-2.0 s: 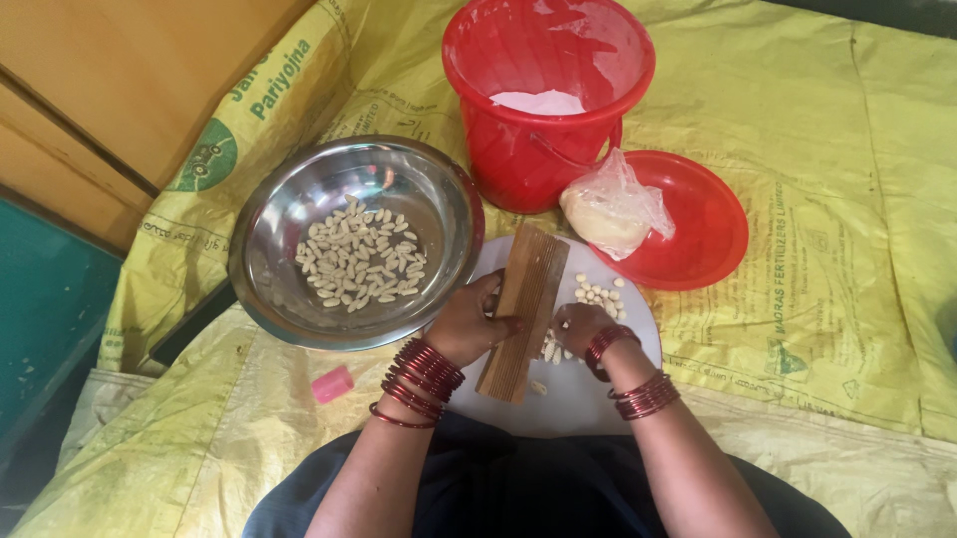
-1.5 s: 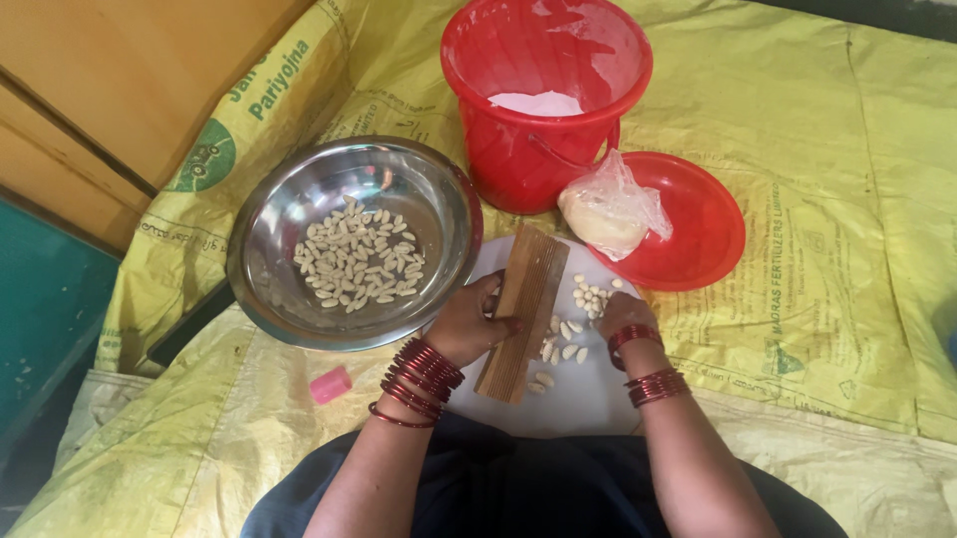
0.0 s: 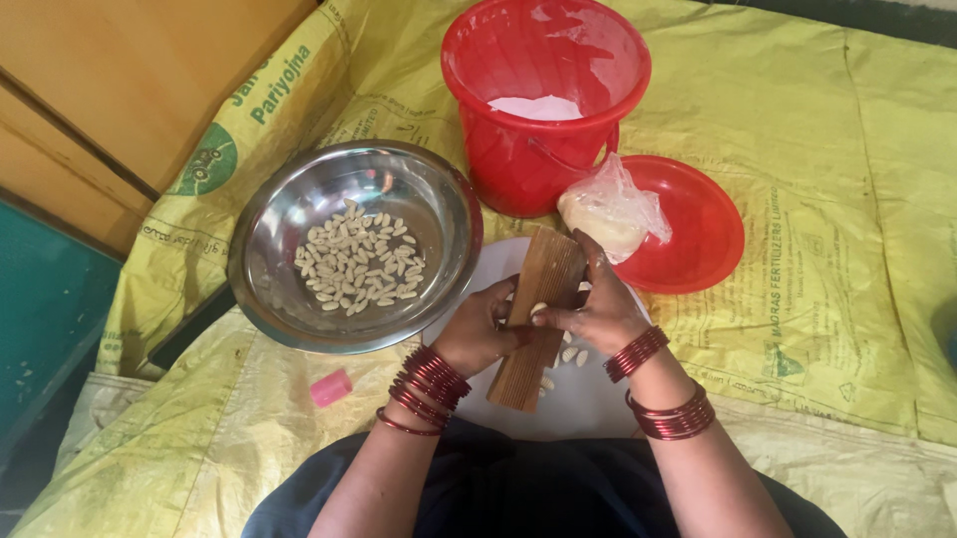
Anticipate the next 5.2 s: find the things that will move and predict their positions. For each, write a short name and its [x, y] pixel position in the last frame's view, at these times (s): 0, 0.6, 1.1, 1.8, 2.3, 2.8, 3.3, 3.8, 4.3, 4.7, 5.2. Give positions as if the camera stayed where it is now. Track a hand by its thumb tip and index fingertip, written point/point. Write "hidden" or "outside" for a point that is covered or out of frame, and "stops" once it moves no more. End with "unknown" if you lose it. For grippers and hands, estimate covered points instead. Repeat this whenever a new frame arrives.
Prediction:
ridged wooden board: [537, 320] [538, 325] [520, 316] [518, 319] [519, 318] [522, 311] [536, 311] [538, 318] [528, 317] [530, 321] [516, 309]
small dough piece: [538, 309] [568, 276] hidden hidden hidden hidden hidden hidden hidden hidden hidden
small dough piece: hidden hidden hidden hidden hidden [540, 299] [540, 302] [550, 287] [546, 283] [553, 282] hidden
left hand: [535, 335]/[536, 277] [536, 337]/[537, 285] [521, 328]/[514, 277] [521, 328]/[511, 279] [516, 329]/[507, 278] [519, 325]/[514, 273] [529, 327]/[528, 268] [536, 333]/[532, 273] [527, 329]/[524, 278] [526, 332]/[523, 283] [516, 320]/[510, 277]
right hand: [532, 318]/[574, 224] [578, 271]/[573, 248] [564, 289]/[555, 297] [601, 310]/[594, 305] [601, 305]/[602, 292] [546, 305]/[547, 293] [539, 310]/[582, 225] [554, 279]/[579, 241] [561, 264]/[575, 250] [559, 284]/[566, 280] [563, 316]/[562, 313]

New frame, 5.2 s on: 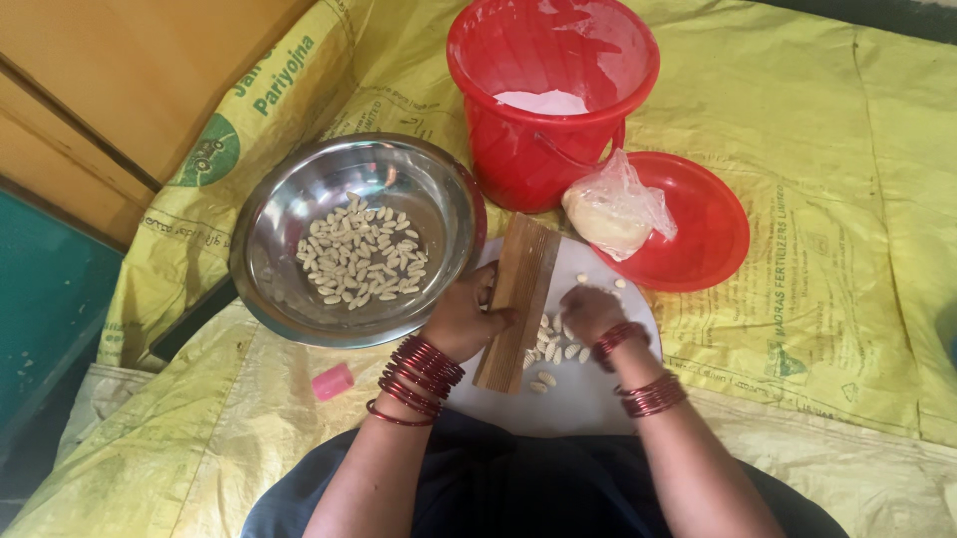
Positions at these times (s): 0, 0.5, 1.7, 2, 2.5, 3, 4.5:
ridged wooden board: [517, 303] [516, 303] [524, 302] [535, 308] [536, 314] [528, 312] [513, 305]
small dough piece: hidden hidden [529, 299] [538, 304] [545, 289] [540, 279] hidden
left hand: [517, 315]/[512, 271] [517, 317]/[509, 268] [517, 319]/[513, 264] [531, 326]/[531, 268] [529, 333]/[531, 276] [526, 324]/[527, 273] [512, 316]/[503, 269]
right hand: [565, 311]/[563, 308] [568, 322]/[571, 311] [532, 311]/[540, 295] [538, 313]/[591, 214] [547, 281]/[584, 237] [550, 270]/[572, 237] [522, 353]/[530, 350]

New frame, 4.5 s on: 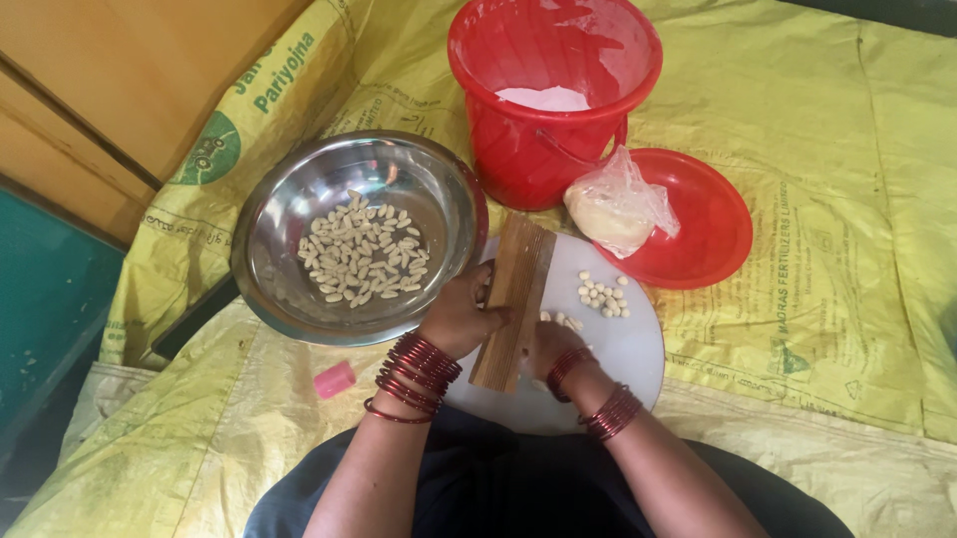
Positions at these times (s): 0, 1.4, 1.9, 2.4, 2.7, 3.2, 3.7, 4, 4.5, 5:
ridged wooden board: [513, 303] [516, 305] [530, 300] [536, 310] [535, 314] [525, 312] [506, 298] stops
small dough piece: hidden [575, 274] [534, 293] [544, 286] [552, 280] [546, 276] hidden hidden hidden hidden
left hand: [512, 314]/[503, 267] [513, 318]/[508, 266] [525, 317]/[526, 259] [529, 328]/[526, 272] [535, 327]/[533, 273] [527, 325]/[526, 276] [507, 309]/[497, 272] [506, 309]/[494, 272] [510, 311]/[495, 269] [511, 310]/[501, 265]
right hand: [522, 352]/[530, 348] [587, 276]/[579, 265] [534, 304]/[567, 245] [545, 280]/[586, 229] [570, 261]/[580, 242] [550, 285]/[556, 267] [553, 301]/[550, 293] [518, 349]/[520, 334] [573, 311]/[565, 306] [584, 271]/[582, 259]

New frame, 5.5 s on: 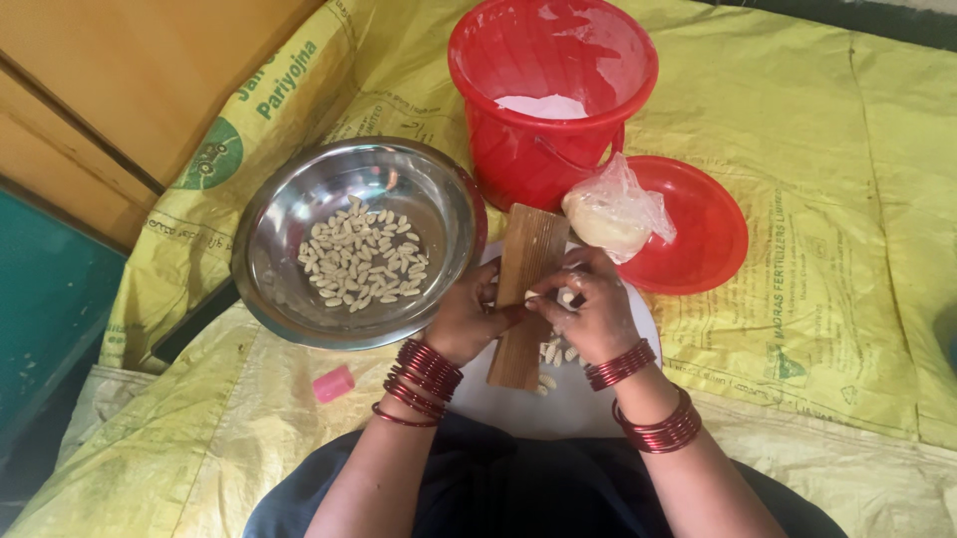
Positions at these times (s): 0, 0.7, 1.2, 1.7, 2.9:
ridged wooden board: [528, 297] [546, 320] [530, 315] [505, 301] [507, 297]
small dough piece: [531, 296] [564, 284] [546, 274] [555, 296] hidden
left hand: [521, 314]/[520, 260] [544, 337]/[549, 285] [527, 328]/[530, 278] [502, 313]/[487, 291] [504, 310]/[496, 271]
right hand: [531, 304]/[540, 284] [564, 275]/[613, 217] [548, 295]/[558, 265] [560, 294]/[556, 288] [570, 279]/[568, 270]

